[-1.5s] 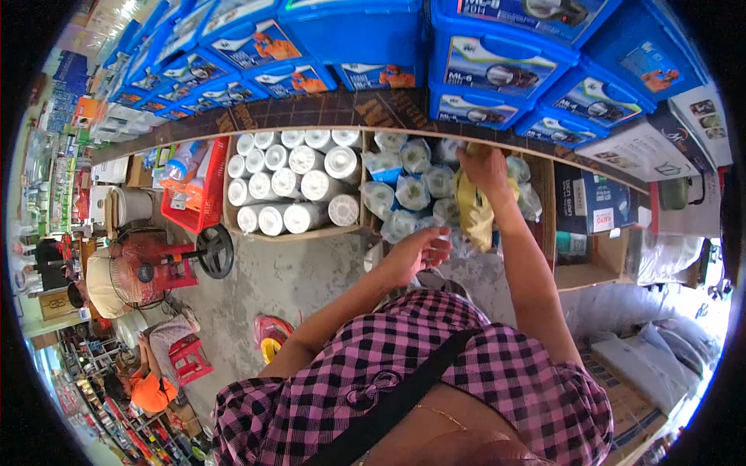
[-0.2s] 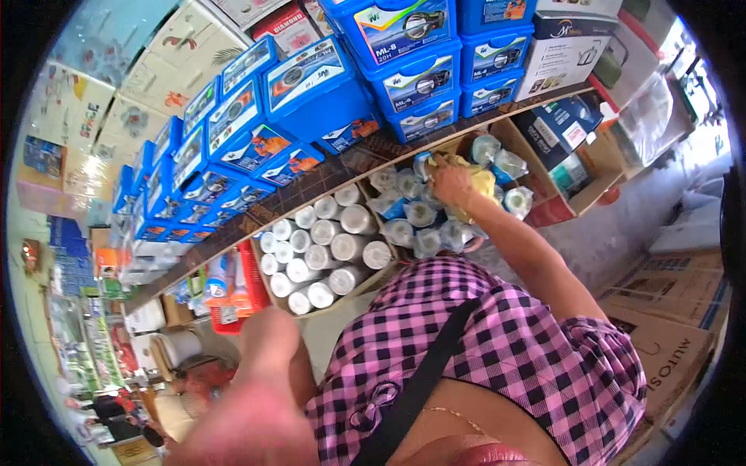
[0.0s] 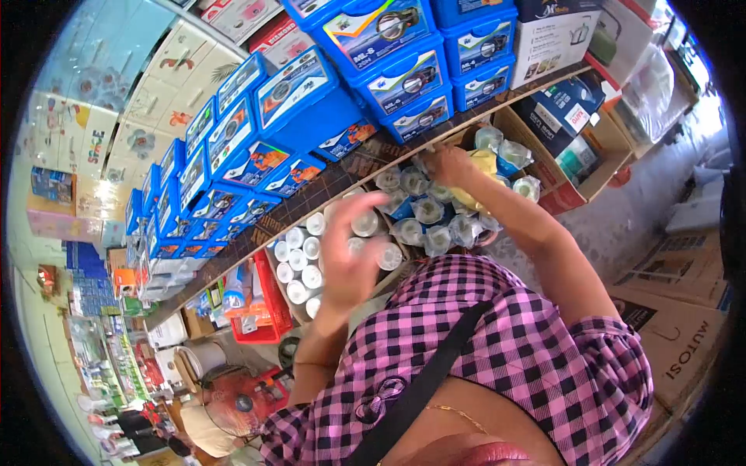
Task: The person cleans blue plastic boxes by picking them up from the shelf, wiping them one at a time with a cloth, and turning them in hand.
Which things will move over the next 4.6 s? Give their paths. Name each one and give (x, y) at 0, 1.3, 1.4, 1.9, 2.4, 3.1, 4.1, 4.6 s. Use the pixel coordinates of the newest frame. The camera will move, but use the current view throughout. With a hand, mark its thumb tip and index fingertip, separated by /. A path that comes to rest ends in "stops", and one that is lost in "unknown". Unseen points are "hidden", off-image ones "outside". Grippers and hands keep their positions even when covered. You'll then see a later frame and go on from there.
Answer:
yellow cloth: (480, 177) (487, 159) (496, 162) (494, 183) (469, 169) (486, 232) (515, 237) (520, 228)
left hand: (389, 235)/(374, 196) (436, 168)/(420, 148) (457, 174)/(441, 151) (391, 176)/(378, 165) (402, 198)/(394, 194) (449, 214)/(416, 183) (413, 234)/(391, 205) (509, 191)/(512, 170)
right hand: (432, 175)/(424, 161) (491, 168)/(493, 143) (503, 173)/(506, 148) (498, 202)/(498, 180) (438, 181)/(443, 165) (474, 219)/(473, 198) (507, 206)/(517, 183) (509, 205)/(522, 181)

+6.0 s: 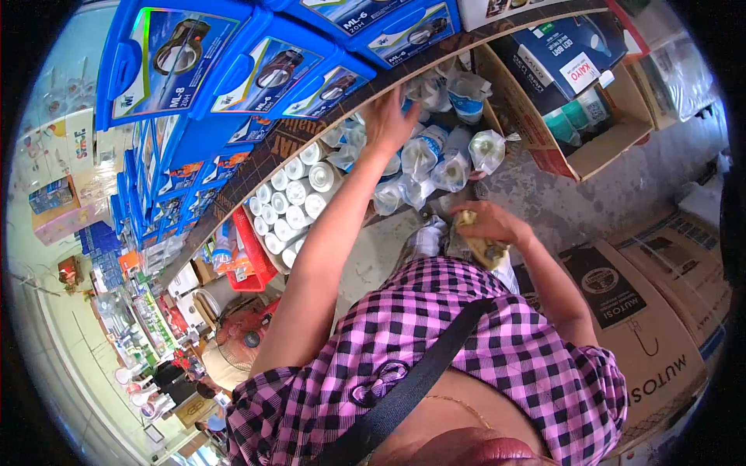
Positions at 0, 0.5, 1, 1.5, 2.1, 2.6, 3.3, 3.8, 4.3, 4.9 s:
yellow cloth: (484, 242) (476, 179) (513, 175) (497, 181) (508, 203) (443, 179) (442, 194) (455, 154) hidden (84, 101)
blue plastic ML-8 headlamp box: (170, 63) (170, 63) (170, 63) (170, 63) (170, 63) (170, 63) (170, 63) (170, 63) (166, 27) (202, 6)
plastic-wrapped filter cartridge: (417, 189) (417, 189) (428, 178) (433, 169) (365, 254) (365, 254) hidden hidden hidden hidden
left hand: (415, 103)/(402, 74) (438, 126)/(438, 106) (423, 203)/(424, 172) (442, 168)/(448, 149) (428, 191)/(370, 172) (423, 184)/(372, 168) (445, 206)/(434, 178) (454, 206)/(442, 179) (108, 71)/(43, 125) (142, 71)/(104, 75)
right hand: (463, 232)/(454, 212) (464, 157)/(461, 133) (499, 154)/(514, 119) (483, 168)/(472, 126) (496, 190)/(492, 160) (432, 186)/(414, 164) (450, 218)/(446, 174) (469, 168)/(447, 145) unknown

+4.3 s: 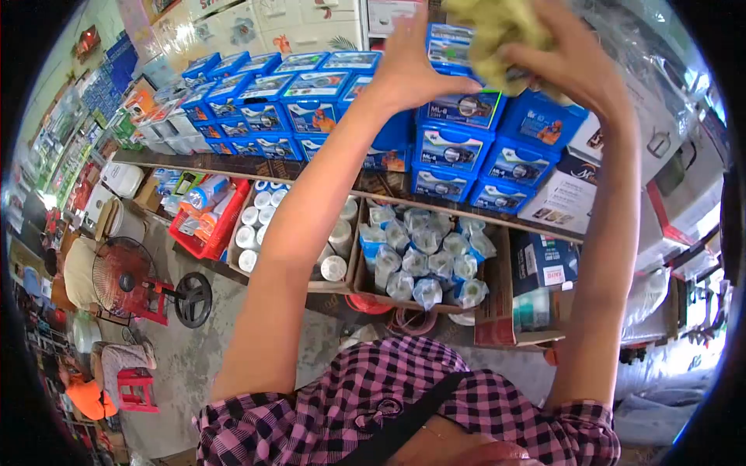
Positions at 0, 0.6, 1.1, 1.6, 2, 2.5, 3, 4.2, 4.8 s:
yellow cloth: (501, 37) (445, 52) (452, 51) (495, 61) (477, 56) (459, 63) (477, 36) (534, 191) (417, 251)
blue plastic ML-8 headlamp box: (464, 84) (479, 98) (478, 90) (479, 84) (474, 85) (467, 92) (455, 80) (411, 239) (400, 178)
left hand: (461, 68)/(425, 7) (469, 95)/(433, 48) (471, 100)/(429, 48) (472, 100)/(420, 38) (471, 100)/(419, 40) (471, 99)/(425, 47) (470, 94)/(418, 32) (353, 245)/(381, 136) (378, 189)/(324, 119)
right hand: (510, 50)/(507, 25) (438, 59)/(454, 36) (445, 53)/(446, 41) (489, 60)/(500, 50) (462, 57)/(475, 36) (447, 57)/(450, 38) (479, 26)/(471, 11) (497, 174)/(485, 154) (438, 190)/(426, 175)

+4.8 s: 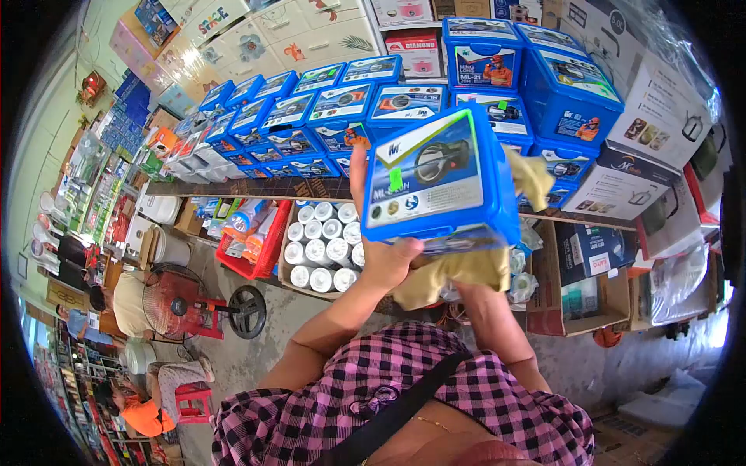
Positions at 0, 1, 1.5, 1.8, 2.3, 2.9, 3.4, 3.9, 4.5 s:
yellow cloth: (466, 268) (513, 220) (537, 213) (568, 239) (408, 251) (420, 234) (411, 246) (409, 237) (468, 204)
blue plastic ML-8 headlamp box: (441, 184) (427, 196) (443, 222) (431, 218) (413, 220) (414, 242) (401, 231) (413, 243) (412, 230)
left hand: (425, 235)/(357, 154) (448, 264)/(385, 185) (435, 283)/(386, 158) (426, 267)/(382, 170) (416, 240)/(398, 187) (415, 259)/(395, 196) (410, 258)/(390, 198) (421, 275)/(395, 199) (417, 270)/(373, 188)
right hand: (482, 206)/(468, 188) (515, 165)/(536, 141) (496, 181)/(506, 147) (470, 199)/(482, 164) (420, 247)/(417, 208) (429, 227)/(434, 190) (422, 240)/(421, 204) (428, 237)/(427, 194) (487, 210)/(487, 171)

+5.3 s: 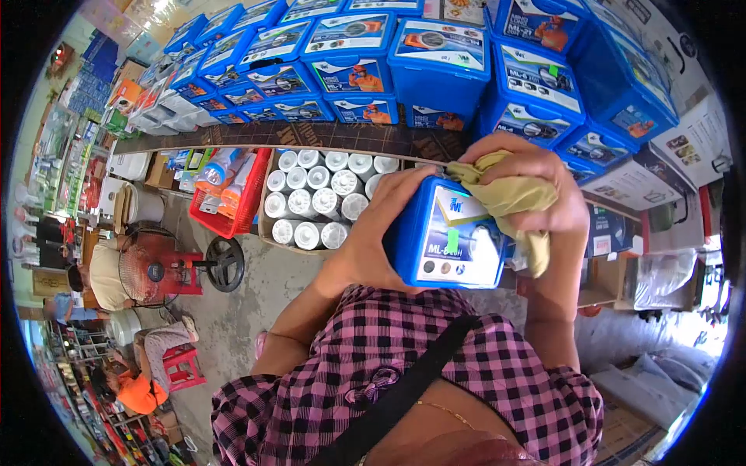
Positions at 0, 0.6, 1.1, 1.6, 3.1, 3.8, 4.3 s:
yellow cloth: (513, 200) (455, 150) (474, 219) (450, 229) (551, 168) (469, 226) (469, 254)
blue plastic ML-8 headlamp box: (448, 233) (399, 227) (387, 151) (383, 111) (453, 127) (425, 118) (433, 130)
left hand: (430, 291)/(429, 167) (393, 277)/(360, 149) (373, 199)/(310, 117) (289, 126)/(322, 83) (439, 180)/(372, 108) (412, 174)/(333, 109) (382, 168)/(370, 115)
right hand: (503, 215)/(480, 168) (454, 184)/(455, 163) (437, 247)/(473, 184) (446, 237)/(461, 203) (523, 169)/(554, 124) (442, 259)/(437, 236) (450, 279)/(446, 263)

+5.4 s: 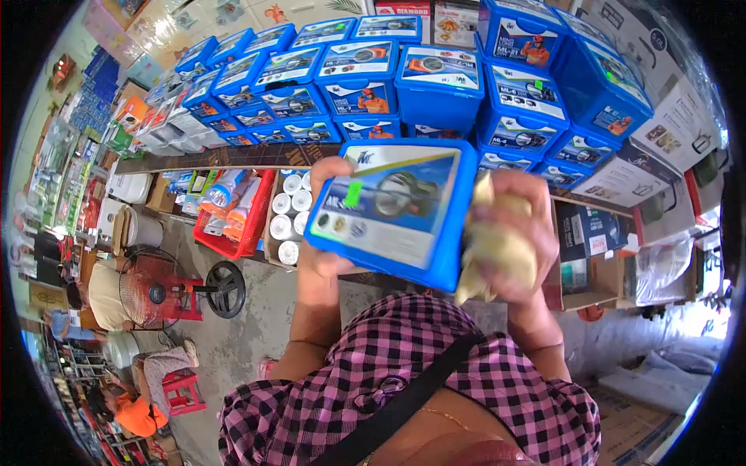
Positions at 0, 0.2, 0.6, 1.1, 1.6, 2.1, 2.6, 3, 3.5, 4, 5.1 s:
yellow cloth: (492, 245) (505, 228) (453, 267) (466, 214) (463, 217) (467, 246) (473, 255) (482, 251) (528, 282) (571, 227) (555, 187)
blue plastic ML-8 headlamp box: (393, 212) (425, 249) (388, 211) (390, 224) (392, 270) (404, 288) (401, 284) (417, 178) (499, 213) (538, 76) (554, 69)
left hand: (356, 256)/(345, 160) (385, 308)/(391, 178) (343, 207)/(368, 178) (341, 211)/(370, 165) (347, 257)/(405, 190) (357, 288)/(417, 188) (351, 289)/(385, 186) (366, 203)/(373, 145) (469, 282)/(438, 139) (547, 107)/(470, 34) (552, 89)/(505, 16)
right hand: (467, 267)/(476, 207) (502, 226)/(471, 195) (456, 280)/(444, 235) (440, 227)/(449, 188) (455, 211)/(458, 174) (454, 277)/(442, 228) (467, 255)/(450, 232) (476, 273)/(505, 180) (550, 209)/(550, 180) (567, 228)/(597, 190) (549, 188)/(575, 163)

